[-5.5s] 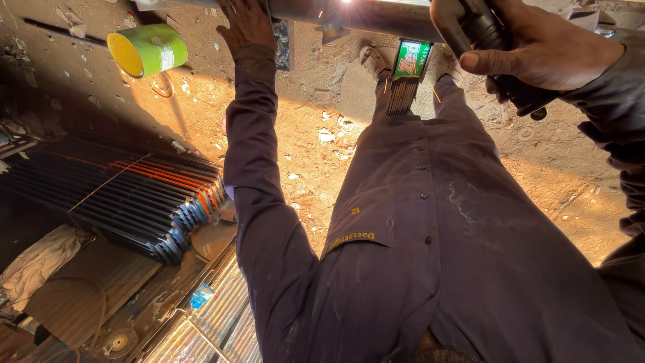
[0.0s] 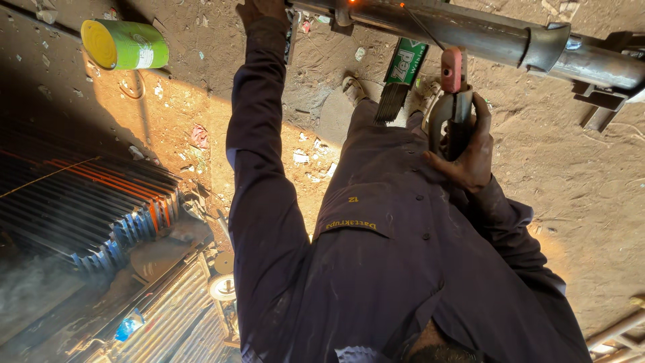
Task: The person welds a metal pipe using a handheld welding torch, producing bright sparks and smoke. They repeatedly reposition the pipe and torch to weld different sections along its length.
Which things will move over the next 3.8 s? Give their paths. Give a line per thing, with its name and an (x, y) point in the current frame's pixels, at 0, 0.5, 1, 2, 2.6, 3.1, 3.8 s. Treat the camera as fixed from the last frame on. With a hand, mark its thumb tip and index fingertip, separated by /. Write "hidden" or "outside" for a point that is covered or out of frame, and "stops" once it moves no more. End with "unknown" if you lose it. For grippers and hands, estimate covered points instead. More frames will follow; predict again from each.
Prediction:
black and red welding electrode holder: (453, 109) (472, 117) (438, 141) (406, 149) (401, 149) (397, 153) (394, 150)
right hand: (428, 151)/(478, 94) (441, 154)/(496, 111) (401, 166)/(459, 139) (370, 173)/(427, 153) (364, 171)/(421, 153) (361, 173)/(417, 158) (358, 173)/(412, 156)

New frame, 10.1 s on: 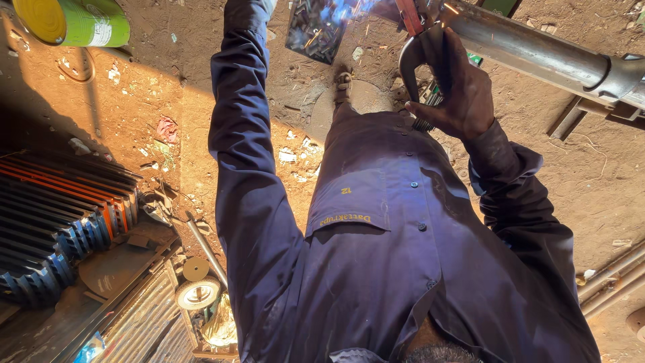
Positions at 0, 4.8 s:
black and red welding electrode holder: (423, 48) (406, 45)
right hand: (408, 108)/(452, 28) (395, 105)/(434, 24)

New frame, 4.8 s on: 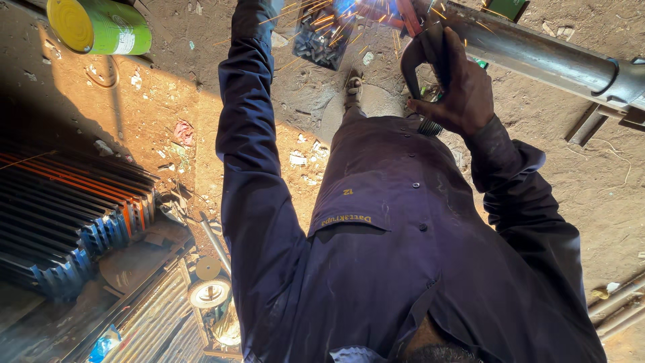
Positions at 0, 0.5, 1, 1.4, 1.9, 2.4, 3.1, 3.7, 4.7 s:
black and red welding electrode holder: (424, 48) (433, 54) (449, 84) (466, 117) (427, 143) (408, 127) (332, 93) (248, 76) (209, 70)
right hand: (411, 106)/(453, 28) (413, 103)/(463, 36) (423, 130)/(479, 75) (433, 153)/(493, 115) (394, 165)/(449, 140) (380, 160)/(427, 124) (308, 123)/(347, 91) (217, 96)/(265, 80) (182, 92)/(226, 71)

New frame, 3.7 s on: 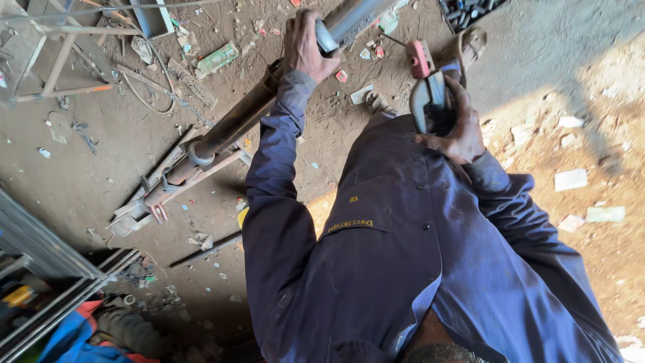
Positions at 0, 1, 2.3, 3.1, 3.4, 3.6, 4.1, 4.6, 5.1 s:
black and red welding electrode holder: (429, 91) (392, 126) (379, 147) (377, 148) (376, 148) (376, 149) (377, 148) (419, 141) (419, 150)
long steel pipe with collars: (345, 22) (325, 59) (320, 82) (323, 84) (323, 84) (323, 84) (324, 86) (334, 79) (345, 68)
left hand: (334, 48)/(318, 13) (325, 78)/(307, 49) (321, 98)/(305, 74) (324, 102)/(308, 77) (326, 104)/(307, 77) (329, 105)/(308, 77) (330, 102)/(314, 74) (333, 95)/(317, 68) (343, 85)/(317, 50)
right hand: (418, 140)/(447, 76) (386, 168)/(407, 109) (375, 187)/(392, 133) (372, 189)/(390, 134) (371, 189)/(389, 134) (371, 189)/(389, 134) (372, 188)/(390, 133) (404, 181)/(434, 129) (402, 187)/(435, 139)

